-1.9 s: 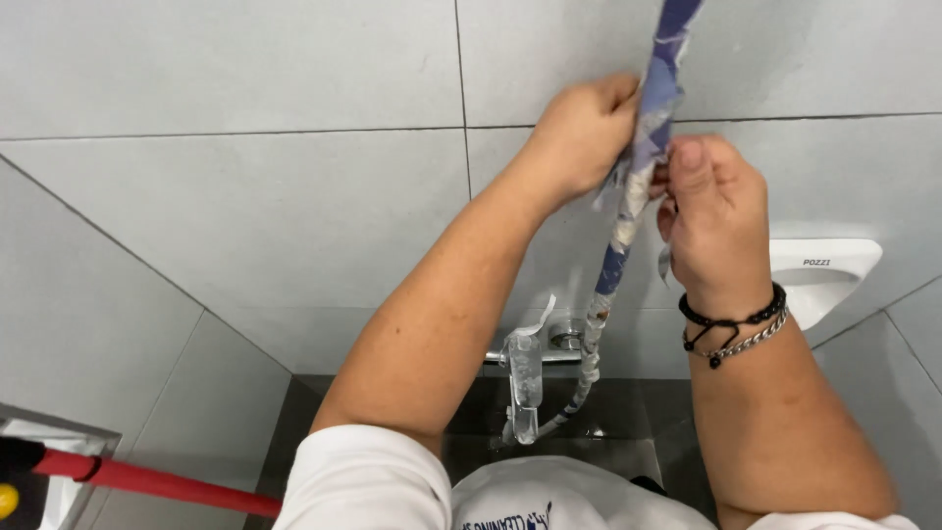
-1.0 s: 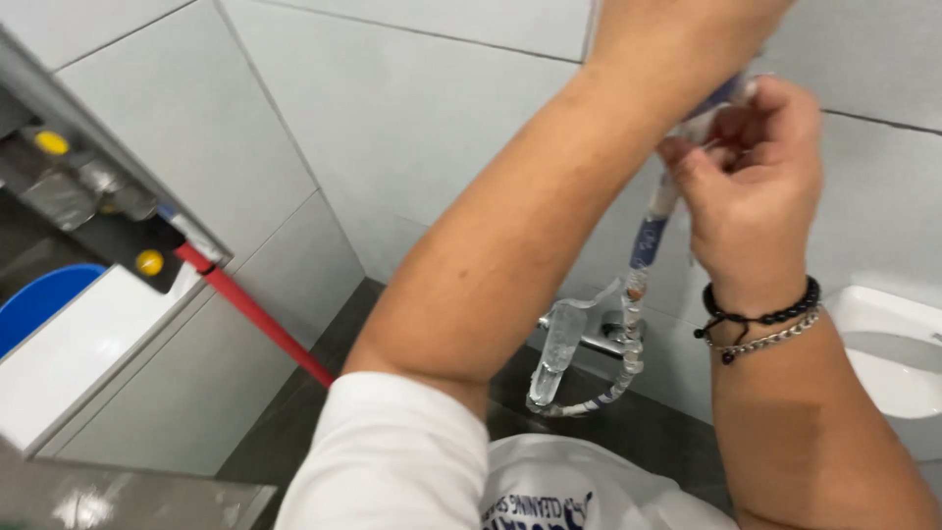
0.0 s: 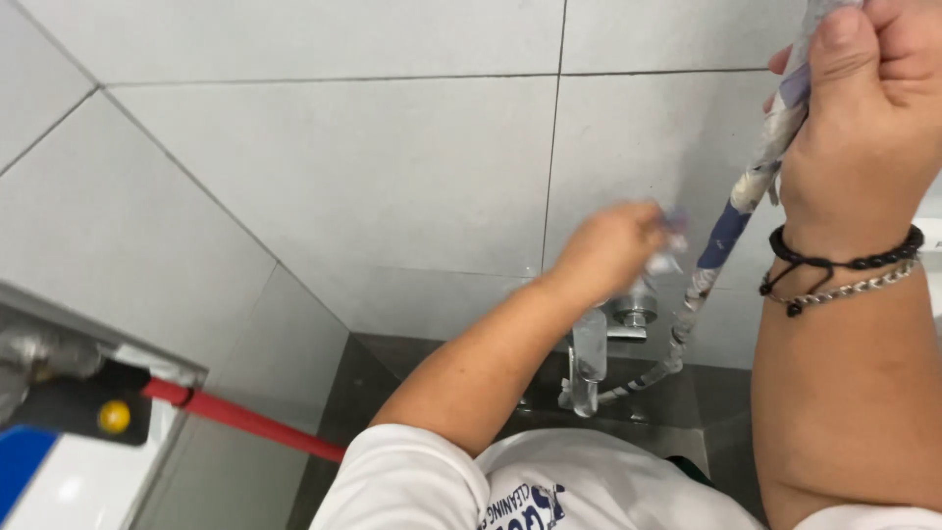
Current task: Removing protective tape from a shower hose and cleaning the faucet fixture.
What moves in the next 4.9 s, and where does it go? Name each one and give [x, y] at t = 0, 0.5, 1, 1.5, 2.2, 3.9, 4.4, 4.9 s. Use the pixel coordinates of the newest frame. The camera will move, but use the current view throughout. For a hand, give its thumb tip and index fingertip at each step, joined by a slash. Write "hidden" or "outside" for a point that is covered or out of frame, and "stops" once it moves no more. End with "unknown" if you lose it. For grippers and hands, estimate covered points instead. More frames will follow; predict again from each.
tape-wrapped metal shower hose: [743, 199] [783, 201] [774, 210] [802, 165] [769, 136] hidden [731, 119] [706, 295]
crumpled blue and white tape bunch: [667, 240] [854, 73] [782, 142] [795, 127] [815, 112] [757, 102] [749, 113] [687, 250]
left hand: [662, 219]/[661, 217] outside/[848, 41] [778, 151]/[774, 163] [787, 174]/[779, 128] [776, 143]/[774, 138] unknown
right hand: [836, 38]/[808, 48] [843, 103]/[868, 96] [808, 139]/[836, 113] [873, 72]/[884, 59] [868, 57]/[884, 71] [794, 51]/[798, 35] [823, 56]/[801, 66] [726, 210]/[665, 215]

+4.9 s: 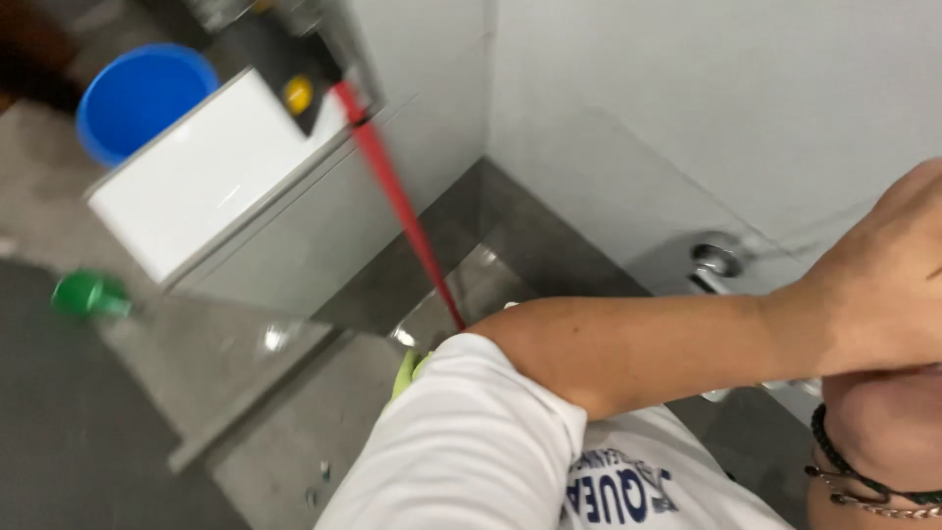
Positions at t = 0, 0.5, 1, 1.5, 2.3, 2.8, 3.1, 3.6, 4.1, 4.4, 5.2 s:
tape-wrapped metal shower hose: [828, 353] [661, 471] stops
crumpled blue and white tape bunch: [816, 300] [653, 379] [497, 454] [498, 423] [500, 377] [490, 383] [497, 427] [376, 342] [153, 378] [256, 372] [256, 372]
left hand: outside [696, 327]/[693, 286] [580, 442]/[582, 411] [533, 384]/[534, 372] [512, 355]/[502, 318] [502, 360]/[503, 350] [510, 371]/[510, 361] [368, 305]/[360, 293] [112, 369]/[136, 378] [64, 400]/[86, 396] [208, 361]/[211, 356]
right hand: outside/[855, 251] [753, 299]/[697, 302] [652, 408]/[589, 391] [573, 371]/[552, 382] [581, 333]/[545, 315] [565, 355]/[529, 353] [556, 364]/[531, 365] [615, 248]/[602, 254] unknown

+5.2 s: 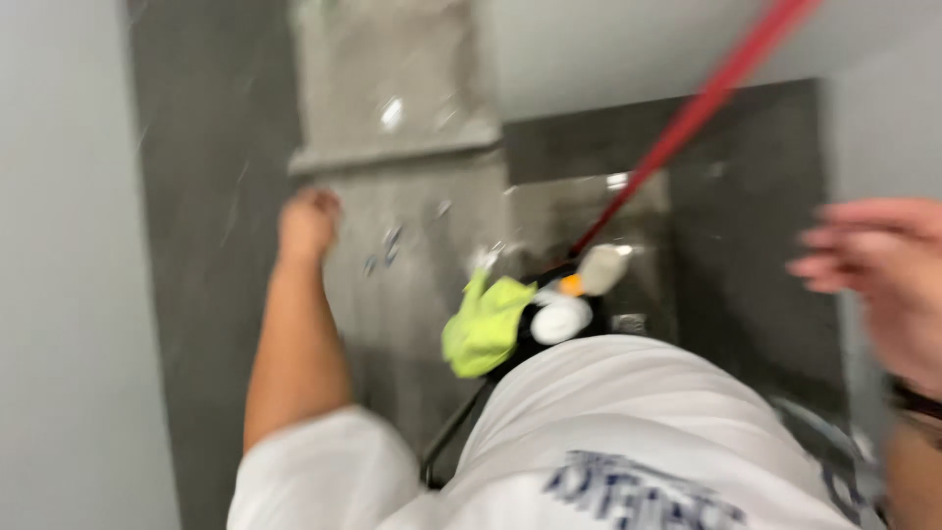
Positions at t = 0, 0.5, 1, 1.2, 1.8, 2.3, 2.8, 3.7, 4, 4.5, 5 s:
tape-wrapped metal shower hose: [824, 434] [824, 434] outside outside outside outside outside outside outside outside outside
left hand: [328, 203]/[331, 198] outside unknown
right hand: [857, 245]/[840, 224] outside outside outside outside outside outside outside outside outside outside

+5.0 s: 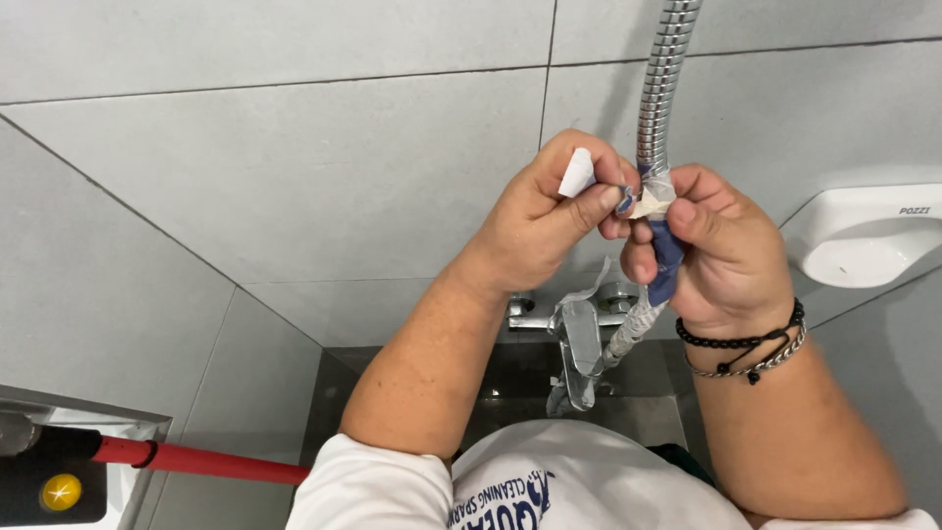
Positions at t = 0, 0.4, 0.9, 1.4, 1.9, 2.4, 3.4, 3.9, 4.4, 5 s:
tape-wrapped metal shower hose: [662, 228] [711, 200] [673, 196] [679, 192] [648, 192] [633, 206] [645, 190] [661, 174] [642, 172] [612, 244]
white and purple tape strips: [596, 181] [623, 156] [659, 155] [629, 154] [675, 136] [722, 118] [628, 127] [624, 117] [621, 82] [726, 211]
left hand: [616, 200]/[616, 190] [639, 167]/[635, 164] [685, 158]/[661, 169] [640, 164]/[649, 166] [643, 137]/[654, 141] [738, 136]/[739, 139] [638, 132]/[621, 145] [634, 126]/[646, 137] [649, 109]/[657, 116] [721, 223]/[717, 232]
right hand: [696, 202]/[666, 204] [760, 153]/[731, 153] [653, 216]/[682, 174] [678, 197]/[682, 181] [688, 213]/[637, 209] [657, 211]/[587, 224] [631, 194]/[648, 180] [690, 186]/[631, 200] [659, 188]/[614, 181] [629, 260]/[585, 264]

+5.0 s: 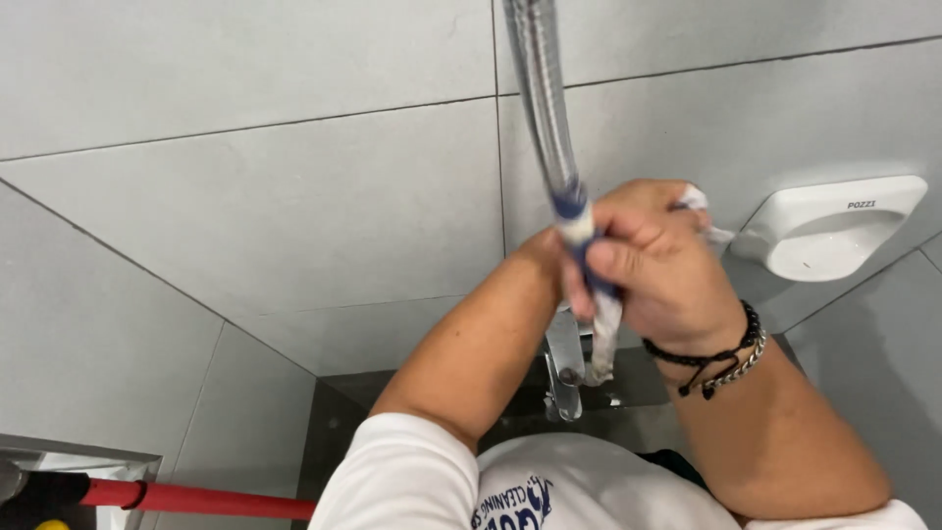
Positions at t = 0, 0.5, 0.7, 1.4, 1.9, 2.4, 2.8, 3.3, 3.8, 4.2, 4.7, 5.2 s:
tape-wrapped metal shower hose: [583, 247] [632, 185] [616, 182] [595, 220] [661, 159] [622, 179] [617, 180] [656, 159] [610, 174] [594, 182] [625, 172] [644, 170]
white and purple tape strips: [699, 211] [555, 185] [574, 197] [604, 215] [583, 289] [587, 186] [632, 209] [561, 223] [615, 214] [565, 212] [580, 150] [594, 158]
left hand: [695, 223]/[693, 231] [552, 188]/[557, 174] [559, 191]/[567, 170] [566, 182]/[559, 188] [555, 262]/[556, 246] [594, 193]/[586, 165] [584, 179]/[591, 152] [554, 222]/[548, 197] [573, 176]/[583, 148] [562, 192]/[554, 166] [609, 148]/[611, 116] [621, 146]/[609, 150]
right hand: [600, 262]/[559, 268] [600, 207]/[629, 160] [603, 212]/[620, 148] [596, 227]/[583, 173] [650, 199]/[630, 143] [606, 203]/[629, 133] [609, 205]/[627, 146] [657, 174]/[656, 118] [607, 194]/[608, 142] [634, 181]/[610, 137] [649, 163]/[631, 158] [638, 178]/[661, 159]

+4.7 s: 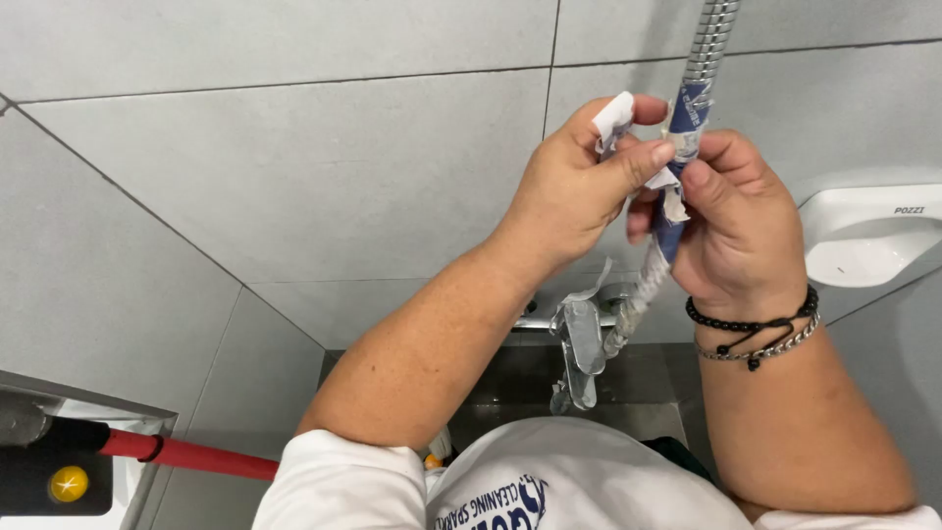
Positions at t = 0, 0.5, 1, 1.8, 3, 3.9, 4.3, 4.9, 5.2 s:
tape-wrapped metal shower hose: [677, 174] [693, 175] [681, 197] [718, 183] [694, 183] [691, 188] [714, 208] [721, 194] [732, 197]
white and purple tape strips: [633, 147] [645, 157] [734, 127] [537, 138] [728, 145] [631, 158] [667, 183] [683, 166] [683, 169]
left hand: [664, 147]/[667, 116] [676, 147]/[662, 151] [752, 124]/[745, 126] [559, 119]/[575, 104] [691, 144]/[703, 100] [663, 137]/[642, 143] [694, 168]/[701, 161] [711, 153]/[711, 154] [701, 142]/[709, 144]
right hand: [704, 166]/[684, 160] [687, 182]/[712, 165] [706, 191]/[646, 207] [720, 185]/[711, 173] [673, 173]/[693, 155] [701, 192]/[700, 153] [726, 194]/[724, 186] [733, 176]/[736, 164] [787, 168]/[733, 193]

